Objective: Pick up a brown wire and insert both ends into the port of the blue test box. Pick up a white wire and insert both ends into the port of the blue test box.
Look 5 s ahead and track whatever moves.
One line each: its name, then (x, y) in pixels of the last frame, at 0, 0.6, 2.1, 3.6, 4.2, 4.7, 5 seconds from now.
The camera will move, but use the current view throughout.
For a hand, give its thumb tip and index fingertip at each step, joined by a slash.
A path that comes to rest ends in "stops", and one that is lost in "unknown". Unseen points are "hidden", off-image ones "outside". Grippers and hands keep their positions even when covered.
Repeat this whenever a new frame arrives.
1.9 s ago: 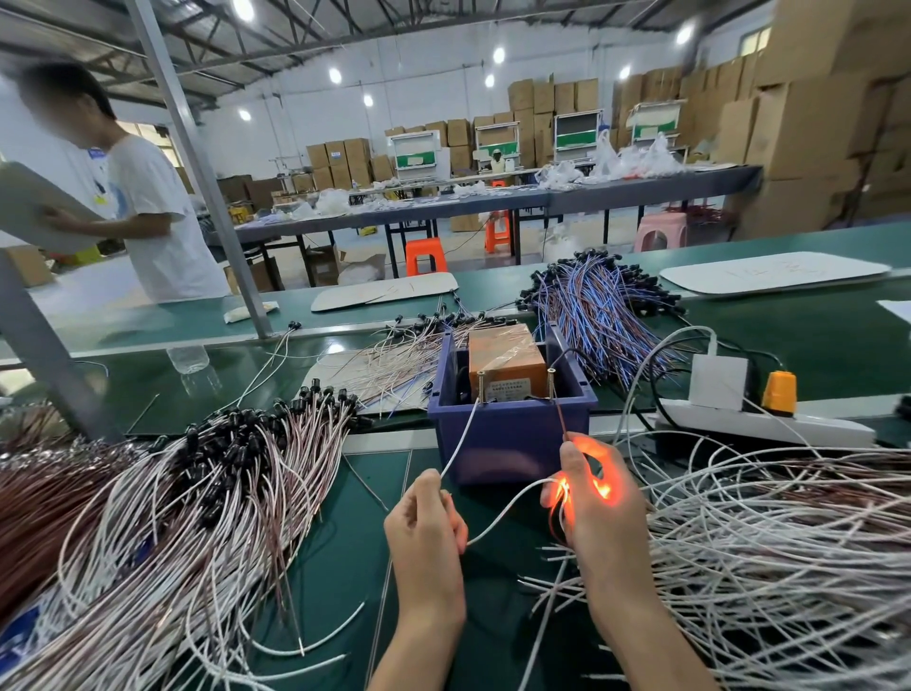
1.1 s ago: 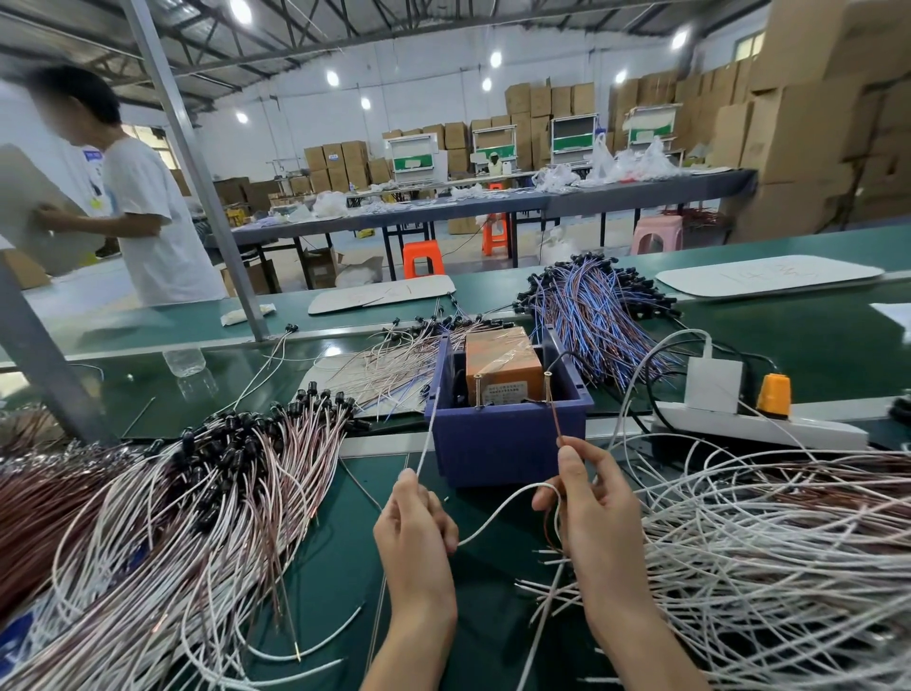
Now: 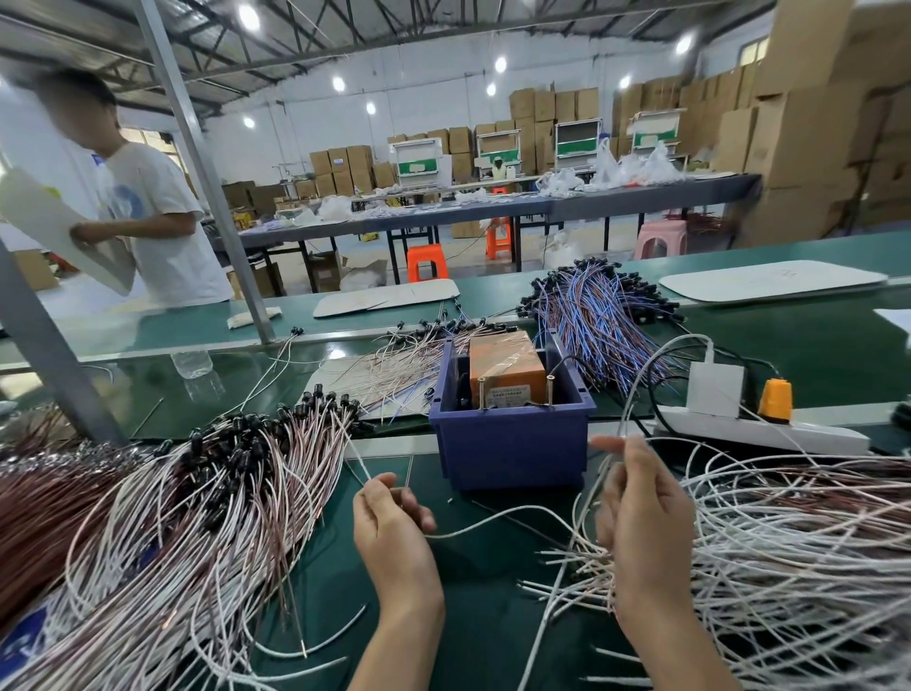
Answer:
indicator lamp with white and brown wires: (558, 519) (734, 519) hidden hidden hidden hidden hidden
indicator lamp with white and brown wires: hidden hidden hidden (524, 551) (513, 443) (507, 462) (520, 467)
left hand: (368, 482)/(397, 481) (383, 478)/(401, 476) (319, 444)/(320, 469) (481, 504)/(484, 497) (429, 437)/(450, 442) (394, 429)/(421, 411) (438, 455)/(468, 456)
right hand: (633, 436)/(588, 441) (903, 364)/(868, 348) (482, 506)/(457, 504) (564, 461)/(536, 443) (532, 469)/(500, 458) (533, 474)/(504, 467) (550, 463)/(527, 455)

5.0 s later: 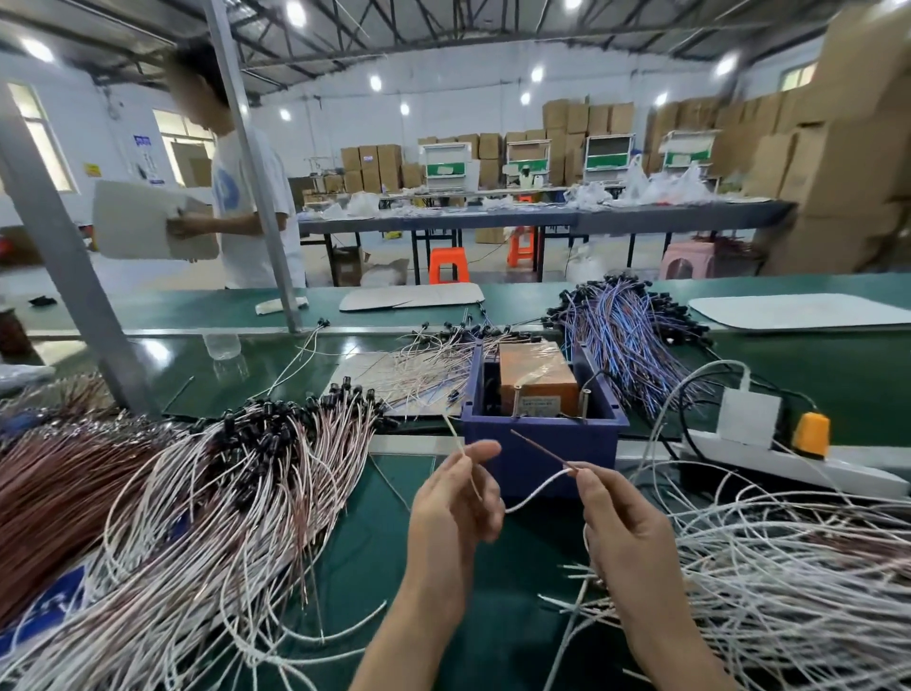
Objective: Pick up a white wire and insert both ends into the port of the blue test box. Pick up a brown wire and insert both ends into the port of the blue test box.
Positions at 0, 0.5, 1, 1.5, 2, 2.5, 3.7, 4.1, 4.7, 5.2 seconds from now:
indicator lamp with white and brown wires: (555, 476) (582, 488) (581, 488) (581, 490) (577, 489) (622, 498) hidden hidden hidden hidden
left hand: (474, 457)/(504, 461) (491, 470)/(492, 538) (497, 477)/(497, 546) (516, 489)/(508, 558) (488, 471)/(493, 540) (452, 476)/(471, 503) (397, 424)/(402, 437) (339, 431)/(332, 433) (317, 425)/(313, 431) (321, 435)/(316, 430)
right hand: (587, 475)/(562, 465) (607, 472)/(578, 478) (608, 473)/(578, 478) (601, 474)/(568, 482) (598, 475)/(566, 481) (756, 418)/(715, 409) (511, 493)/(487, 500) (535, 489)/(510, 488) (535, 489)/(510, 487) (543, 483)/(517, 479)

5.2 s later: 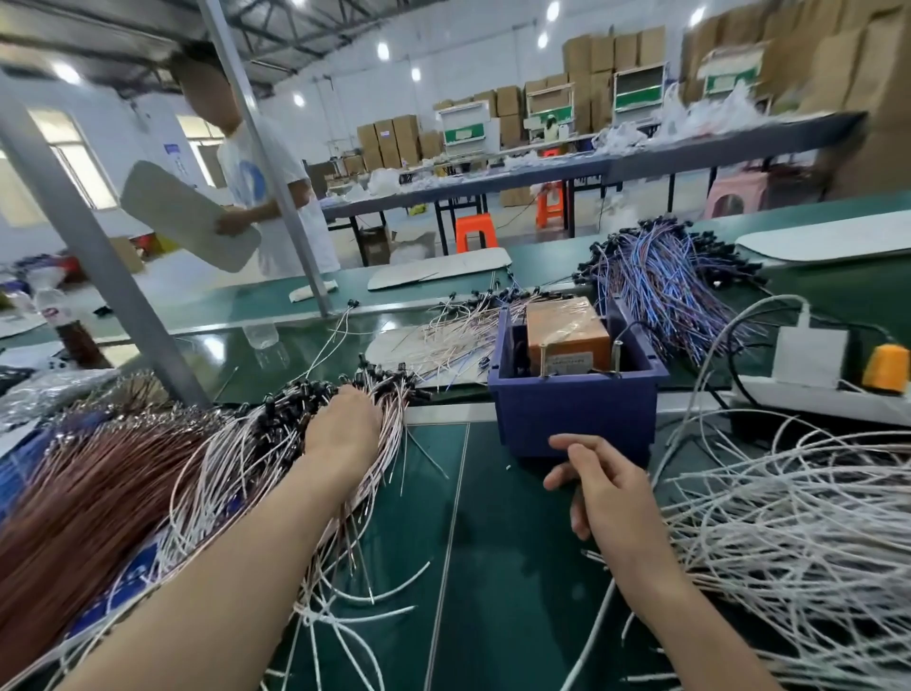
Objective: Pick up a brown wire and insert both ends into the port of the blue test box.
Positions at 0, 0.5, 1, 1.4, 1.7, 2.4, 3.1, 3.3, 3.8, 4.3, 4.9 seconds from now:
indicator lamp with white and brown wires: hidden (618, 507) (574, 486) (589, 397) (558, 422) (590, 465) (602, 469) stops
left hand: (353, 410)/(348, 406) (598, 517)/(586, 518) (548, 425)/(550, 421) (486, 400)/(517, 414) (481, 372)/(507, 362) (518, 440)/(498, 388) (499, 440)/(514, 481) (503, 442)/(516, 487) (524, 442)/(531, 491) (532, 446)/(536, 494) (535, 446)/(544, 490)
right hand: (576, 442)/(548, 440) (694, 385)/(620, 368) (575, 434)/(556, 414) (606, 419)/(580, 405) (574, 440)/(553, 432) (600, 429)/(594, 403) (626, 413)/(617, 431) (619, 414)/(614, 429) (632, 411)/(622, 430) (626, 410)/(616, 428) (623, 410)/(615, 422)

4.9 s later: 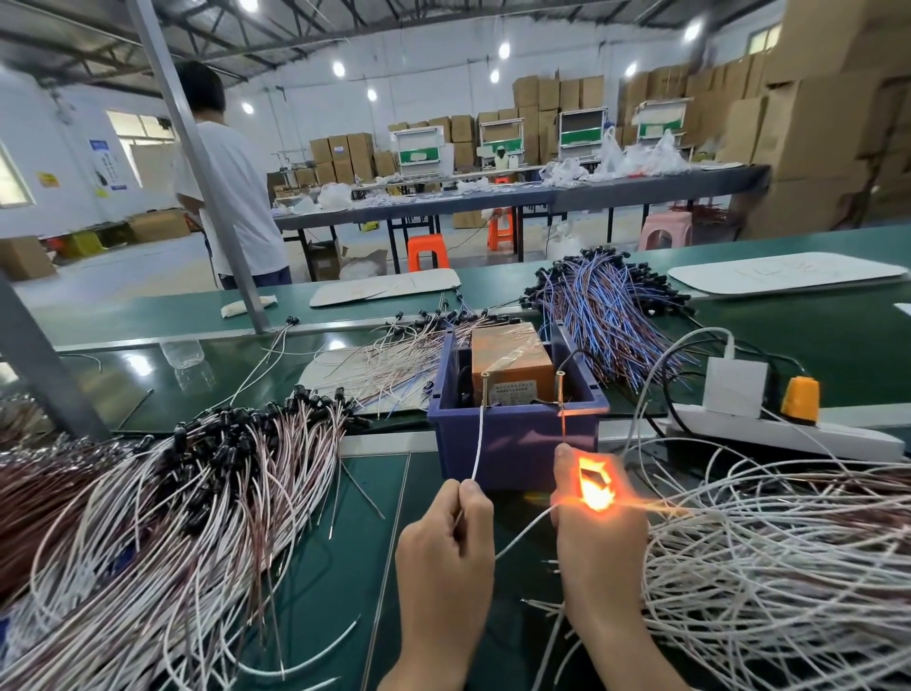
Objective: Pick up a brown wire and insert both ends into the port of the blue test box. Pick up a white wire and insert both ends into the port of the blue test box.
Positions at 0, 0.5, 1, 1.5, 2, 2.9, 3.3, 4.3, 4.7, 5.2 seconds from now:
indicator lamp with white and brown wires: (549, 510) (554, 530) (899, 515) hidden hidden hidden hidden hidden hidden hidden
indicator lamp with white and brown wires: hidden hidden hidden hidden hidden (513, 522) (510, 517) (553, 497) (559, 502) (553, 507)
left hand: (474, 486)/(483, 534) (384, 476)/(416, 487) (403, 471)/(435, 485) (422, 479)/(452, 511) (286, 452)/(266, 459) (499, 538)/(495, 493) (489, 462)/(499, 452) (453, 459)/(429, 400) (454, 477)/(465, 512) (461, 464)/(464, 519)
right hand: (565, 444)/(557, 456) (648, 424)/(571, 435) outside (804, 323)/(809, 278) (500, 501)/(473, 491) (567, 386)/(538, 384) (496, 458)/(481, 439) (590, 453)/(583, 430) (595, 444)/(570, 445) (584, 452)/(566, 443)

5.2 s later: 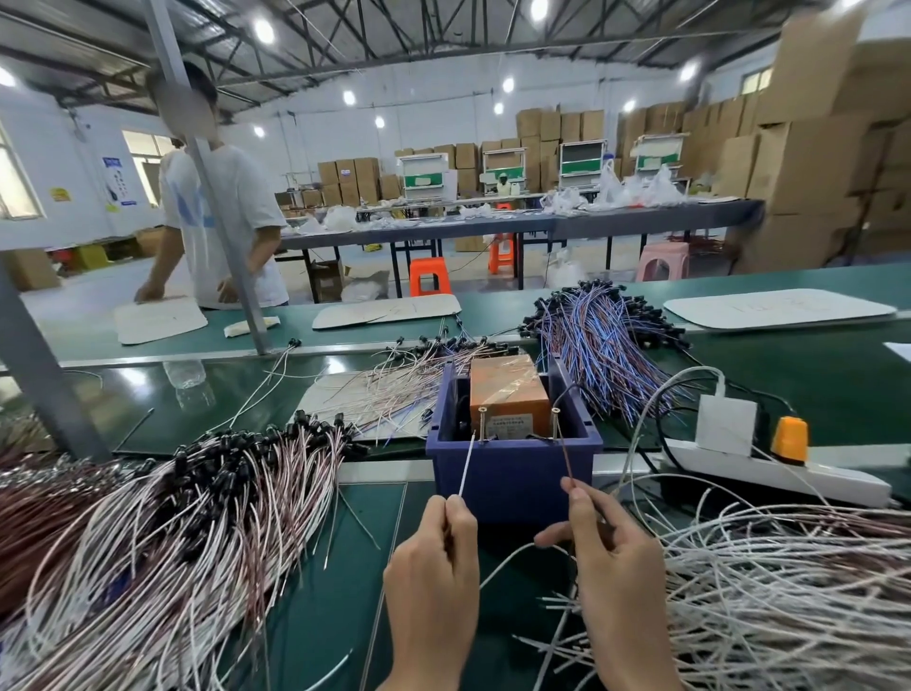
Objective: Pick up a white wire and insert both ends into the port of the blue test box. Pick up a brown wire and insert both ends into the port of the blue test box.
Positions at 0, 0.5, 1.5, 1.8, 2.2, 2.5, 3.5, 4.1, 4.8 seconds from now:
indicator lamp with white and brown wires: (547, 544) (548, 549) (544, 551) (563, 565) (872, 558) outside hidden hidden hidden
left hand: (458, 498)/(459, 554) (464, 500)/(465, 550) (380, 502)/(410, 505) (375, 499)/(397, 504) (392, 498)/(405, 512) (400, 498)/(413, 515) (346, 477)/(353, 484) (307, 469)/(299, 453) (297, 421)/(303, 411)
right hand: (577, 489)/(561, 479) (575, 496)/(559, 484) (581, 498)/(558, 485) (646, 472)/(619, 456) outside outside (483, 558)/(459, 567) stops

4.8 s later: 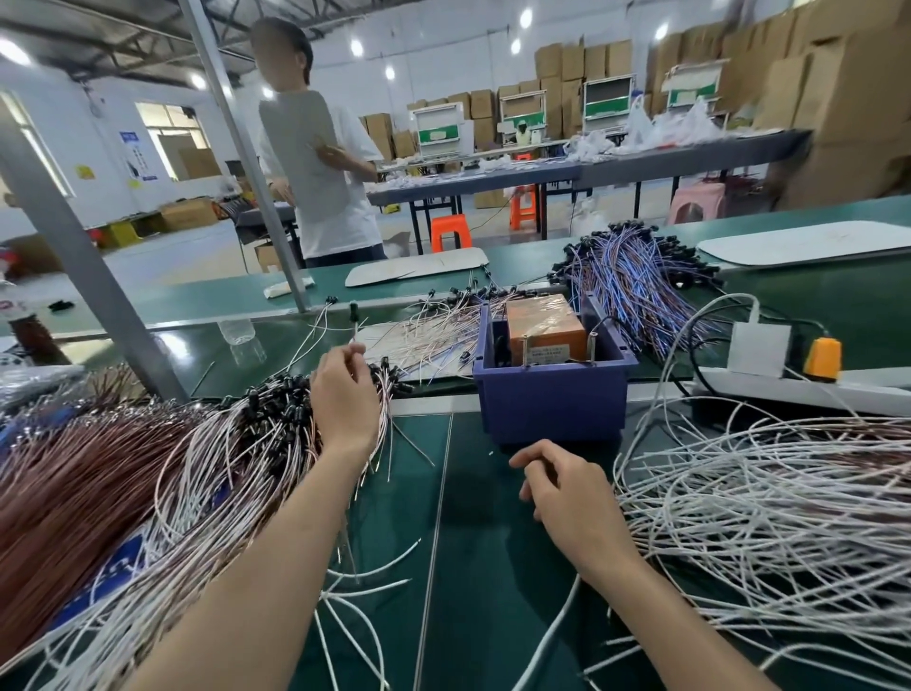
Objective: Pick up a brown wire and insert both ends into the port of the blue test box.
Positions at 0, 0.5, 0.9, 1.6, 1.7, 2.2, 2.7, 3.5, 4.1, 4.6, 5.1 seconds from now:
indicator lamp with white and brown wires: (350, 392) (561, 456) (578, 472) (546, 425) (545, 422) (582, 414) (607, 455) (603, 451) (605, 455) (615, 462) (884, 381)
left hand: (354, 356)/(358, 349) (584, 449)/(595, 432) (532, 457)/(535, 457) (541, 406)/(540, 405) (526, 402)/(522, 403) (486, 365)/(519, 361) (475, 410)/(499, 466) (481, 424)/(495, 466) (479, 422)/(495, 466) (447, 424)/(473, 452) (461, 422)/(486, 445)
right hand: (531, 462)/(510, 471) (615, 342)/(571, 346) (639, 386)/(611, 377) (563, 431)/(539, 422) (571, 429)/(550, 423) (599, 429)/(588, 425) (635, 412)/(622, 427) (623, 403)/(609, 418) (622, 407)/(607, 422) (706, 394)/(681, 368) outside

